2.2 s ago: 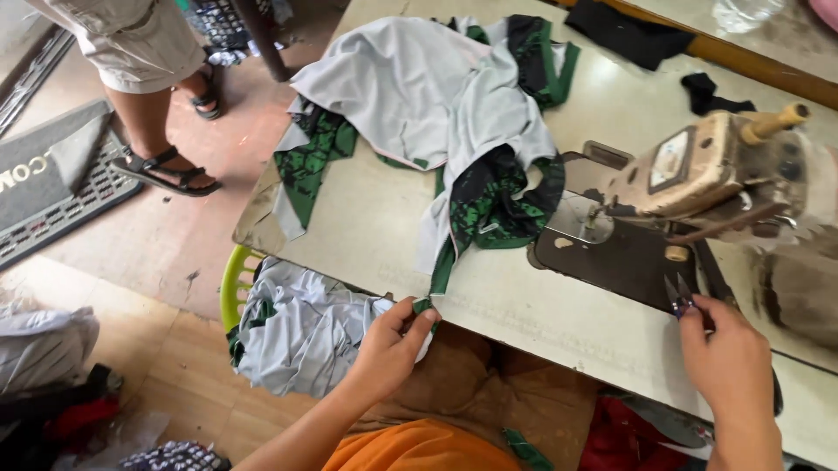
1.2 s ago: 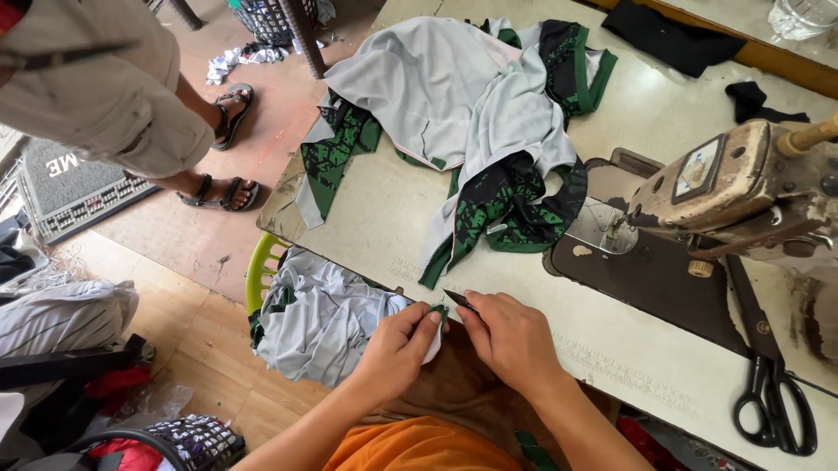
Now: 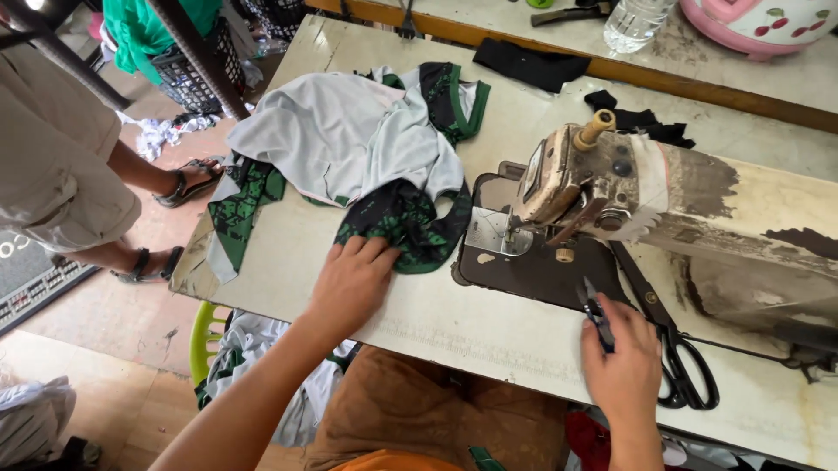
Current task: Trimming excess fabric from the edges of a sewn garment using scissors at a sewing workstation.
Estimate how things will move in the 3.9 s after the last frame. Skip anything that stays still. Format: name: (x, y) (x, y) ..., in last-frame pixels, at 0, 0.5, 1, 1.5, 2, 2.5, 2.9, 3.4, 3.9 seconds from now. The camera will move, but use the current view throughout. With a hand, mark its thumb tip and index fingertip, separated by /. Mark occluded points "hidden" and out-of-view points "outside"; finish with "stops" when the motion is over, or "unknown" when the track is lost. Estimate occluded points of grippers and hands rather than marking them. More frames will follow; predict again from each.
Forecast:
green, black and white jersey: (367, 157) (368, 174) (354, 178) (366, 180) stops
left hand: (388, 272)/(396, 260) (454, 407)/(458, 399) (434, 447)/(434, 441) (390, 329)/(396, 319) (378, 311)/(385, 304) stops
right hand: (589, 326)/(596, 300) (456, 350)/(444, 314) (469, 338)/(440, 319) (470, 342)/(460, 337) (467, 345)/(463, 350) (467, 345)/(464, 349) (469, 352)/(485, 361) (465, 349)/(472, 355) (456, 345)/(448, 347)

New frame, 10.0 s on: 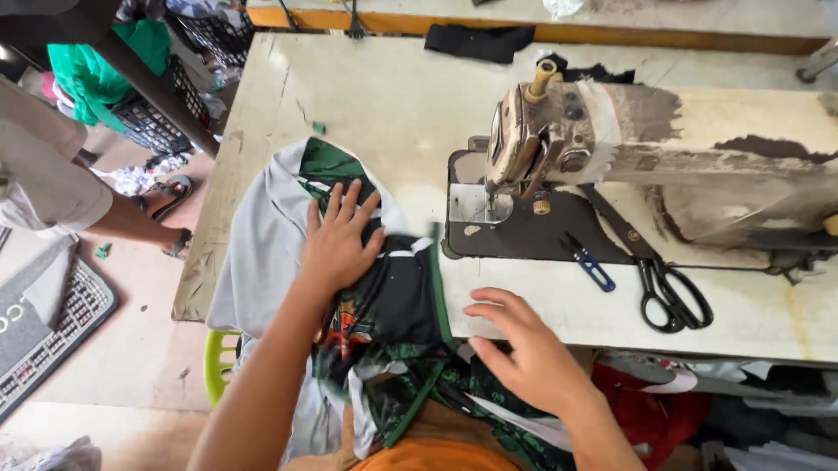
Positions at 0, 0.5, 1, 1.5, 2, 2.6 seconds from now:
green, black and white jersey: (354, 294) (347, 284) (344, 260) (320, 272) (311, 275) (315, 281)
large black scissors: (646, 256) (646, 256) (646, 256) (667, 282) (595, 378) (536, 345)
left hand: (382, 231)/(375, 198) (374, 230)/(367, 197) (403, 279)/(404, 237) (424, 309)/(440, 289) (418, 312)/(433, 295) (419, 317)/(435, 297)
right hand: (473, 338)/(463, 314) (456, 349)/(455, 324) (568, 299)/(575, 267) (693, 323)/(690, 314) (629, 432)/(651, 433) (542, 387)/(586, 384)

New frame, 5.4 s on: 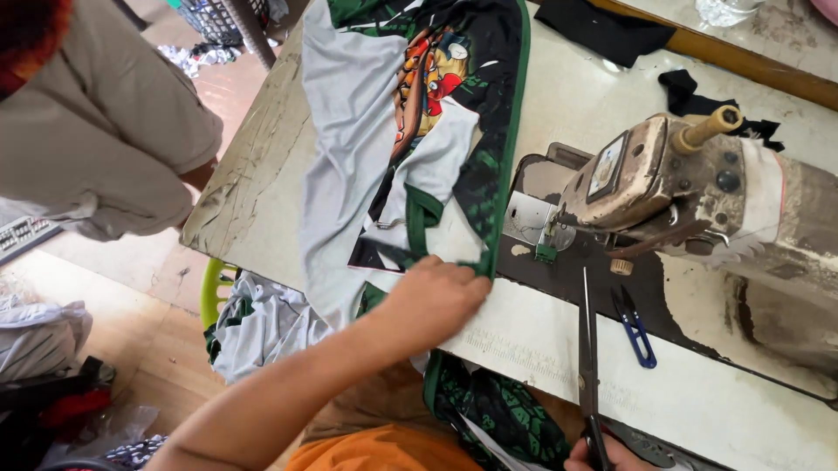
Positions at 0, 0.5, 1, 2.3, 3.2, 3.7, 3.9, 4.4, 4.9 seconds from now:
green, black and white jersey: (406, 157) (412, 173) (413, 184) (406, 198) (402, 189) (402, 187) (402, 191) (395, 201) (382, 203)
large black scissors: hidden hidden (534, 398) (530, 394) (569, 407) (589, 444) (579, 449) (560, 454) (542, 417)
left hand: (469, 288)/(465, 304) (469, 324)/(483, 297) (455, 321)/(472, 315) (456, 322)/(460, 320) (481, 364)/(504, 306) (383, 268)/(384, 243) (456, 301)/(462, 286) (458, 312)/(458, 309) (430, 326)/(442, 322)

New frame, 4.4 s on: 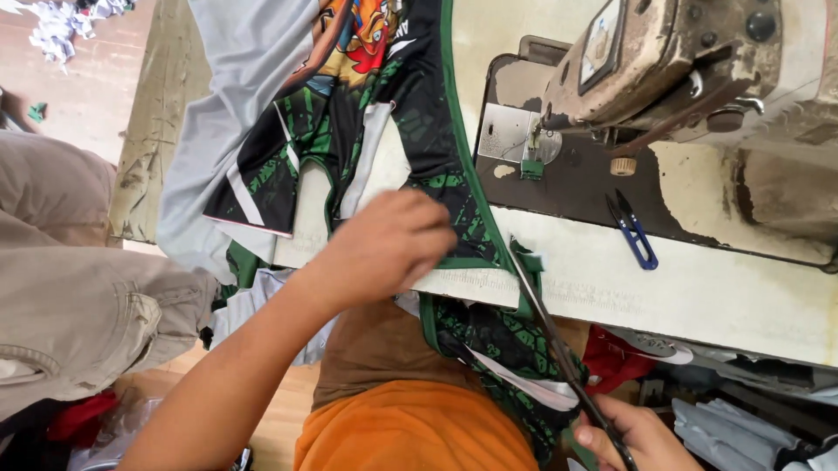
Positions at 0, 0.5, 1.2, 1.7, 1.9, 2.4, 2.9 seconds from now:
green, black and white jersey: (347, 131) (333, 138) (327, 150) (329, 144) (325, 148) stops
large black scissors: (566, 366) (545, 338) (539, 380) (529, 365) (529, 362) (519, 365) (524, 370)
left hand: (443, 248)/(443, 245) (416, 269)/(428, 262) (423, 253)/(429, 239) (431, 259)/(426, 248) (421, 253)/(420, 255) stops
right hand: (574, 422)/(581, 436) (541, 375)/(559, 395) (562, 463)/(569, 452) (538, 432)/(553, 431) (541, 427)/(558, 429) (513, 431)/(533, 423) (522, 439)/(545, 441)

